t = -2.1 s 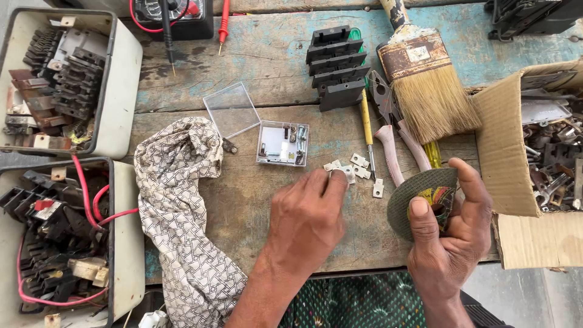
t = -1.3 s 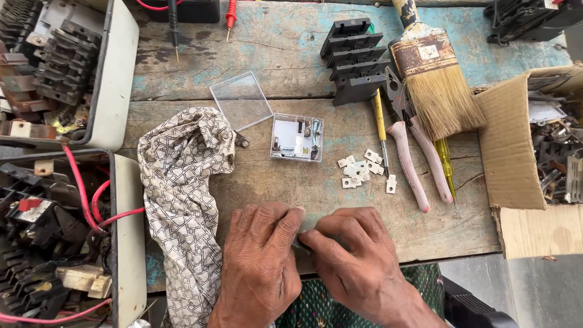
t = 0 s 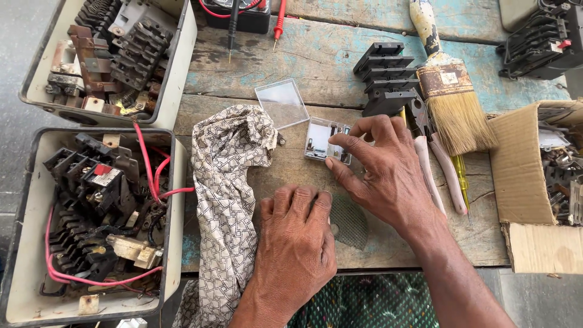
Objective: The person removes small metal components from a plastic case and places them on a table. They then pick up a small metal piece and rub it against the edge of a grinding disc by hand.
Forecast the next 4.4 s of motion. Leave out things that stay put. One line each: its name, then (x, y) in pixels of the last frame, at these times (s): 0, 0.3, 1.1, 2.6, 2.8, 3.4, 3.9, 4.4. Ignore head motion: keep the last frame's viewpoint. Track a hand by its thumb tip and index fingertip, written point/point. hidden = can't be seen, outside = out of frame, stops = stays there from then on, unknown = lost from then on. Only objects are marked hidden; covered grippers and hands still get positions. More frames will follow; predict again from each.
clear plastic case: (328, 141) (328, 141) (345, 138) (353, 141) (353, 141) (348, 143) stops
translucent yellow tester screwdriver: (461, 178) (461, 178) hidden (407, 97) (398, 100) (404, 101) (399, 123) (392, 117)
left hand: (328, 232)/(326, 195) (327, 223)/(329, 188) (329, 183)/(337, 149) (359, 169)/(352, 134) (357, 168)/(353, 133) (342, 164)/(348, 138) (350, 167)/(345, 150) (344, 165)/(343, 149)
right hand: (331, 168)/(335, 142) (370, 158)/(365, 142) (479, 129)/(476, 116) (418, 77)/(420, 74) (401, 89)/(410, 81) (406, 90)/(414, 81) (387, 125)/(407, 109) (376, 122)/(395, 102)

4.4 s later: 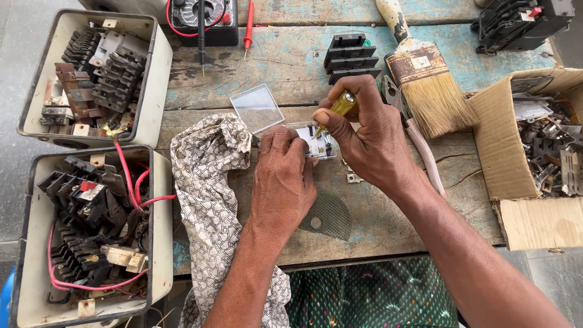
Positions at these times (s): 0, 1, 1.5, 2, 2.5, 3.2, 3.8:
translucent yellow tester screwdriver: (337, 110) (364, 108) (359, 118) (368, 124) (377, 131) stops
small silver contact plate: hidden (322, 155) (326, 157) (324, 158) (322, 161) (330, 159) (331, 164)
left hand: (309, 162)/(305, 147) (320, 170)/(315, 142) (326, 170)/(323, 147) (322, 174)/(323, 146) (314, 172)/(319, 146) (329, 166)/(323, 154) (323, 162)/(322, 163)
right hand: (319, 117)/(335, 96) (356, 101)/(368, 86) (349, 126)/(346, 102) (340, 159)/(341, 138) (331, 174)/(327, 156) (336, 171)/(337, 152) (341, 166)/(336, 160)

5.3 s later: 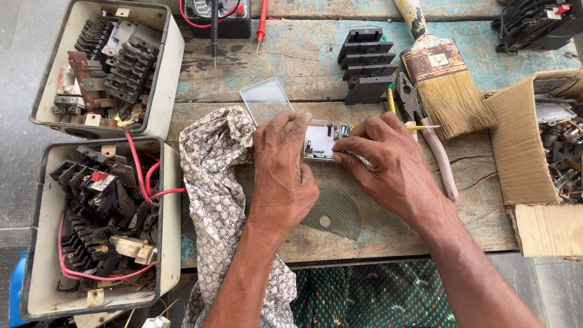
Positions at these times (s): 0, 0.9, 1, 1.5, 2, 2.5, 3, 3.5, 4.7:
clear plastic case: (324, 141) (324, 143) (323, 143) (319, 137) (317, 130) (319, 131) (327, 151) (322, 152) (302, 136)
bunch of small screws and metal parts: (339, 134) (335, 142) (334, 142) (327, 135) (322, 138) (326, 138) (335, 146) (348, 156) (348, 156)
small silver contact plate: (336, 154) (355, 164) (355, 164) hidden hidden hidden hidden hidden hidden
left hand: (301, 168)/(304, 117) (313, 174)/(319, 120) (311, 175)/(317, 121) (306, 165)/(312, 114) (299, 155)/(303, 108) (288, 156)/(301, 120) (308, 180)/(318, 134) (323, 181)/(316, 129) (303, 162)/(301, 120)
right hand: (339, 162)/(338, 150) (360, 146)/(363, 128) (357, 148)/(360, 123) (338, 142)/(334, 105) (335, 130)/(333, 103) (337, 133)/(336, 114) (352, 163)/(345, 141) (356, 169)/(352, 133) (358, 151)/(342, 107)

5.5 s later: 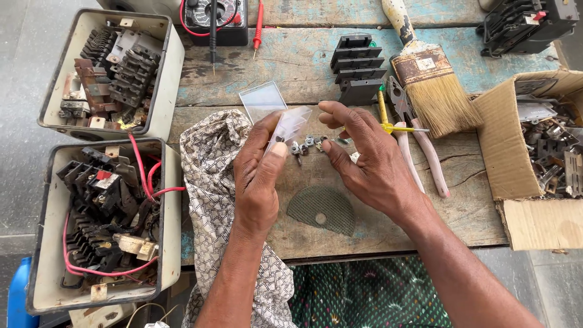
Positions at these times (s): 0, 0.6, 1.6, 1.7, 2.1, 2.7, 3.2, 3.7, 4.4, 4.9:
clear plastic case: (290, 130) (296, 135) (291, 130) (292, 128) (294, 129) (281, 132) (284, 120) (311, 104) (304, 86) (304, 86)
clear plastic lid: (262, 101) (262, 101) (262, 101) (262, 101) (262, 101) (262, 101) (262, 101) (262, 101) (234, 88) (234, 89)
left hand: (280, 148)/(285, 114) (268, 136)/(294, 122) (284, 143)/(292, 99) (284, 144)/(289, 95) (287, 148)/(292, 98) (275, 137)/(281, 94) (274, 136)/(280, 98) (301, 97)/(317, 97) (294, 62)/(290, 69) (300, 112)/(300, 87)
right hand: (322, 148)/(324, 103) (315, 136)/(313, 130) (297, 143)/(298, 136) (299, 143)/(298, 135) (301, 146)/(300, 139) (321, 138)/(317, 134) (393, 145)/(385, 137) (343, 168)/(340, 153) (356, 145)/(350, 134) (327, 142)/(323, 132)

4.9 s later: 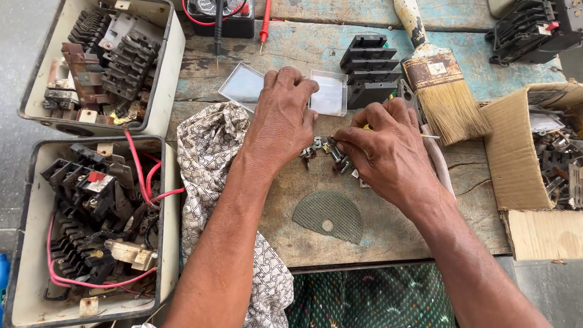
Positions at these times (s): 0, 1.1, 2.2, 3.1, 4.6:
left hand: (311, 114)/(314, 88) (311, 114)/(314, 103) (310, 113)/(314, 103) (319, 221)/(325, 202) (328, 237)/(322, 203)
right hand: (341, 149)/(338, 138) (327, 157)/(324, 138) (329, 175)/(327, 153) (370, 221)/(367, 201) (336, 207)/(339, 203)

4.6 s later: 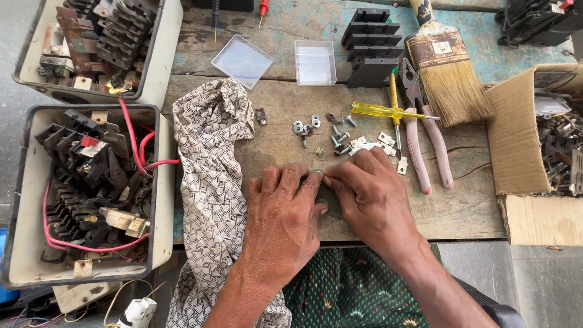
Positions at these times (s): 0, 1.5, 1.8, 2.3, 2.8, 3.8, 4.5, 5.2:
broken grinding disc: (330, 199) (330, 195) (327, 192) (332, 198) (332, 198) (334, 197) (355, 194) (346, 189)
small metal terminal piece: hidden hidden hidden (326, 191) (328, 185) (313, 182) (302, 175) (306, 181)
left hand: (323, 211)/(318, 177) (326, 215)/(316, 190) (324, 215)/(316, 188) (327, 204)/(325, 178) (331, 198)/(325, 168) (319, 186)/(318, 184) (306, 187)/(306, 173) (306, 188)/(312, 181)
right hand: (332, 183)/(335, 180) (341, 200)/(342, 192) (336, 200)/(336, 191) (335, 192)/(336, 184) (342, 183)/(331, 177) (341, 195)/(347, 173) (353, 203)/(356, 188) (321, 215)/(351, 156)

